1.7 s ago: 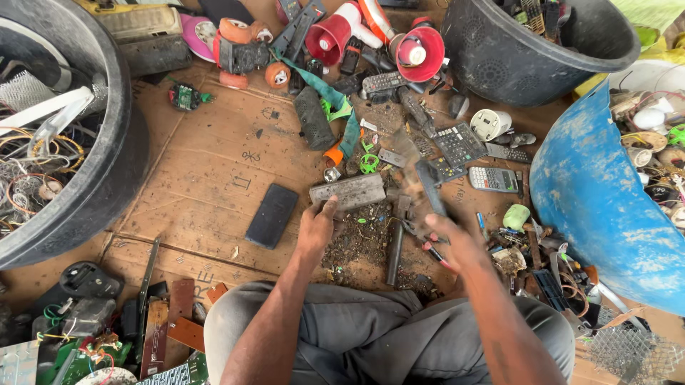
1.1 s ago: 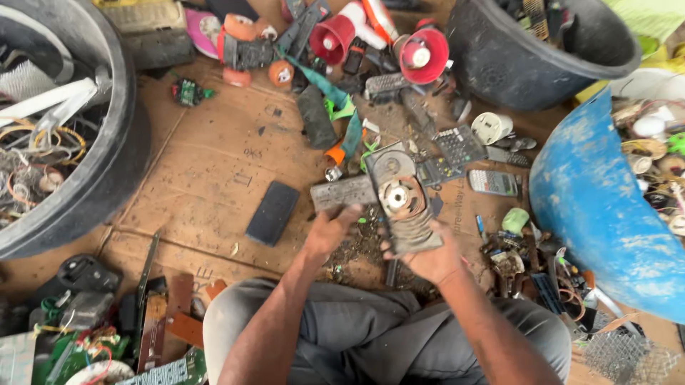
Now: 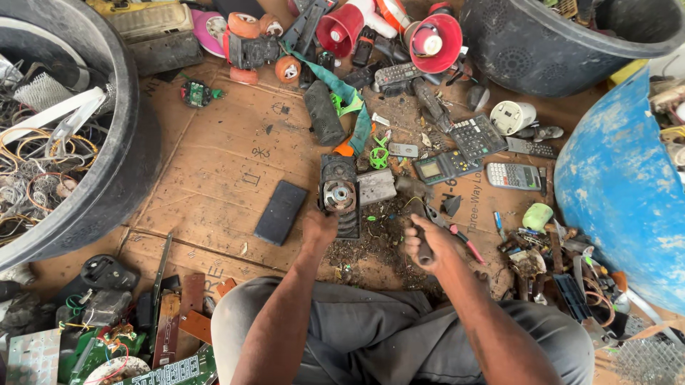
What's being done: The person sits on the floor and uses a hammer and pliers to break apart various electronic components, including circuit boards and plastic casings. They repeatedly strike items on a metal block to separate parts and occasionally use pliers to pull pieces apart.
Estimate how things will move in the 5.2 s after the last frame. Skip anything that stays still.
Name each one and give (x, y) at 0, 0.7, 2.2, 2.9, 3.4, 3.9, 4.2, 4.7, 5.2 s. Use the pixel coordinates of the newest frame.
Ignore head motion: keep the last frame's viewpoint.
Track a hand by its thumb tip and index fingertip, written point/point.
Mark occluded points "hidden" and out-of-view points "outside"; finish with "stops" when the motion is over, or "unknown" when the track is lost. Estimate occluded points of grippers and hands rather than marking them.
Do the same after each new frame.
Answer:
black plastic speaker casing: (339, 196) (337, 192) (333, 188) (343, 189) (339, 186) (332, 187) (323, 178) (401, 239) (357, 276)
metal hammer: (418, 219) (357, 185) (356, 183) (383, 166) (368, 156) (357, 190) (373, 237) (414, 272) (414, 272)
round metal speaker frame: (338, 196) (339, 194) (345, 185) (350, 195) (352, 190) (347, 185) (348, 167) (400, 220) (364, 267)
left hand: (337, 211)/(328, 209) (340, 222)/(324, 222) (319, 205)/(316, 206) (317, 198)/(308, 196) (320, 192)/(309, 191) (318, 190)/(309, 188) (312, 182)/(311, 181) (370, 218)/(358, 209) (337, 201)/(329, 215)
right hand: (413, 216)/(412, 224) (378, 227)/(389, 218) (388, 227)/(397, 230) (395, 217)/(401, 203) (405, 211)/(406, 211) (387, 222)/(396, 229) (378, 244)/(385, 253) (387, 234)/(406, 211) (362, 271)/(367, 257)

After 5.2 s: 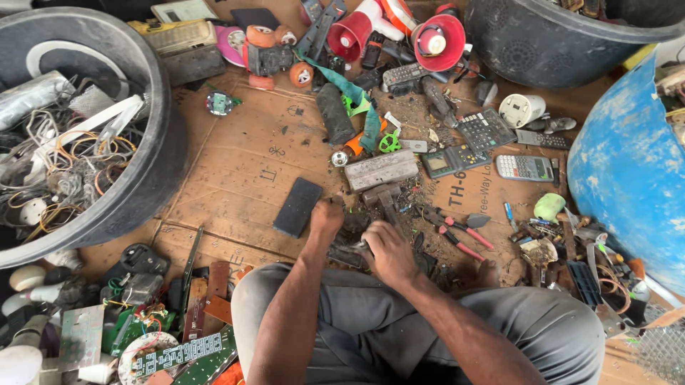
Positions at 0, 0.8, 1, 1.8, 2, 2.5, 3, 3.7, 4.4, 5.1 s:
black plastic speaker casing: (350, 241) (357, 235) (355, 240) (357, 245) (323, 227) (346, 225) (340, 217) stops
round metal speaker frame: (364, 246) (381, 219) (377, 222) (365, 288) (361, 308) (468, 179) (398, 215) (356, 200) (376, 206) (284, 169)
grey plastic fragment: hidden hidden hidden hidden hidden hidden (403, 204) (478, 183) (409, 212) (473, 116)
left hand: (340, 191)/(335, 205) (342, 190)/(339, 204) (341, 193)/(333, 201) (355, 204)/(351, 201) (334, 199)/(321, 194) (340, 194)/(330, 201) (392, 217)/(384, 196) (359, 196)/(351, 190) (370, 201)/(374, 192) (279, 166)/(270, 163)
right hand: (362, 250)/(366, 236) (367, 220)/(383, 225) (362, 227)/(381, 225) (357, 253)/(369, 240) (356, 297)/(369, 295) (486, 169)/(494, 163) (411, 201)/(407, 193) (495, 186)/(498, 193) (415, 194)/(416, 193) (475, 139)/(481, 118)

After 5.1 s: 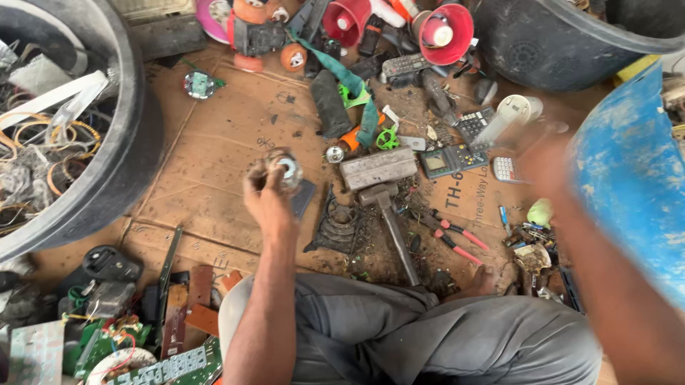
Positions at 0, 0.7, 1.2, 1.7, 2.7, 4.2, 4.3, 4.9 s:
black plastic speaker casing: (336, 222) (331, 214) (542, 11) hidden hidden hidden hidden hidden
metal hammer: (392, 227) (392, 227) (392, 227) (392, 227) (392, 227) (389, 228) (387, 227) (460, 212)
round metal speaker frame: (284, 171) (294, 170) (316, 178) (427, 206) (570, 341) (611, 275) stops
dark round speaker magnet: hidden hidden hidden (375, 201) (347, 209) (343, 232) (333, 221) (299, 202)
left hand: (278, 169)/(267, 164) (287, 165)/(278, 162) (307, 171)/(302, 167) (382, 209)/(386, 192) (361, 216)/(346, 207) (363, 235)/(349, 221) (350, 224)/(339, 213) (310, 195)/(310, 192)
right hand: (500, 152)/(507, 130) (340, 236)/(328, 231) (564, 30)/(583, 5) (426, 213)/(428, 203) (614, 353)/(602, 330) (387, 255)/(398, 241) (388, 254)/(398, 243) (467, 235)/(482, 237)

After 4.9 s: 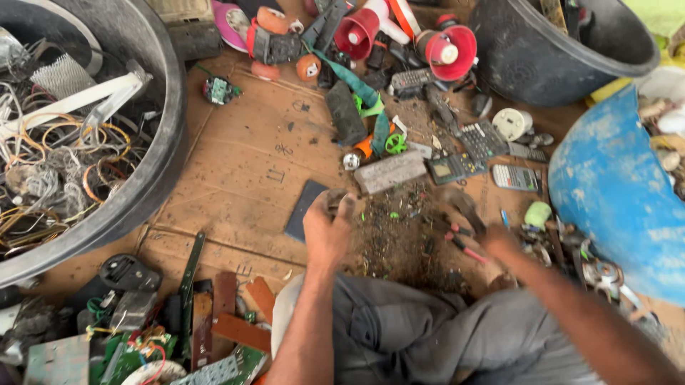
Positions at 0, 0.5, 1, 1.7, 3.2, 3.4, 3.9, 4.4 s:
grey metal block: (391, 172) (375, 175) (379, 197) (388, 194) stops
dark round speaker magnet: (336, 203) (378, 205) (376, 210) (369, 214) (354, 184) (358, 187) (354, 205) (369, 219)
green plastic wheel: (395, 143) (395, 143) (395, 143) (395, 143) (395, 161) (416, 164) (362, 168) (384, 179)
small silver-white device casing: (418, 150) (418, 150) (418, 150) (418, 150) (390, 155) (410, 162) (415, 196) (553, 160)
dusty dark handle-shaped device: (441, 109) (441, 109) (441, 109) (415, 118) (387, 246) stops
left hand: (349, 196)/(345, 194) (392, 204)/(383, 199) (394, 206)/(385, 201) (384, 206)/(375, 206) (350, 174)/(348, 178) (359, 176)/(358, 183) (354, 182)/(353, 187) (373, 188)/(360, 197)
right hand: (469, 236)/(482, 238) (425, 189)/(392, 166) (390, 198)/(390, 164) (417, 142)/(429, 128) (389, 171)/(398, 160) (410, 178)/(417, 162) (420, 202)/(419, 190) (534, 174)/(532, 176)

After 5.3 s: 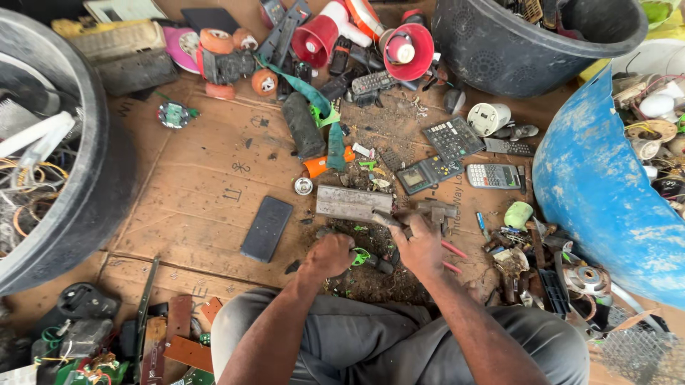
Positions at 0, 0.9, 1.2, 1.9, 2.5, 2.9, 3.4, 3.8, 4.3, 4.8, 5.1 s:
metal hammer: (437, 219) (437, 219) (437, 219) (437, 219) (437, 228) (426, 213) (373, 203) (404, 223) (390, 235) stops
green plastic wheel: (359, 257) (381, 262) (384, 283) outside hidden hidden hidden hidden hidden hidden hidden
small silver-white device casing: (387, 220) (366, 227) (346, 218) (357, 250) (342, 200) (345, 200) (331, 194) (361, 198) (380, 224) hidden hidden
small green circuit board: hidden hidden hidden hidden hidden hidden hidden (363, 196) (384, 224) (391, 216) hidden
left hand: (355, 251)/(349, 245) (362, 246)/(361, 239) (341, 223)/(342, 216) (357, 242)/(351, 238) (334, 207)/(330, 202) (342, 209)/(336, 206) (338, 217)/(339, 207) (343, 209)/(343, 197) (370, 228)/(373, 211) (320, 198)/(321, 199) (328, 210)/(332, 209)
right hand: (391, 225)/(398, 219) (372, 246)/(383, 238) (373, 272)/(373, 256) (362, 235)/(360, 221) (420, 236)/(448, 232) (411, 228)/(417, 225) (372, 228)/(384, 204) (394, 223)/(394, 222) (393, 220)/(389, 219) (398, 218)/(391, 208) (354, 239)/(353, 227)

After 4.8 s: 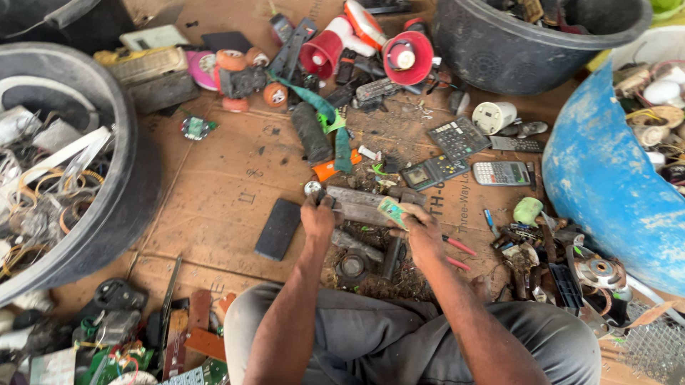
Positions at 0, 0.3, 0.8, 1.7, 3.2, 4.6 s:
orange plastic casing: (326, 169) (326, 169) (326, 169) (326, 169) (347, 174) (340, 213)
red-handled pliers: (454, 252) (454, 252) (454, 252) (454, 252) (454, 252) (424, 238)
left hand: (328, 197)/(329, 198) (337, 209)/(341, 208) (339, 199)/(334, 190) (339, 186)/(333, 181) (350, 189)/(338, 168) (321, 179)/(336, 188)
right hand: (400, 213)/(394, 205) (357, 231)/(357, 221) (398, 197)/(392, 200) (388, 167)/(391, 162) (373, 161)/(374, 158) (425, 246)/(432, 234)

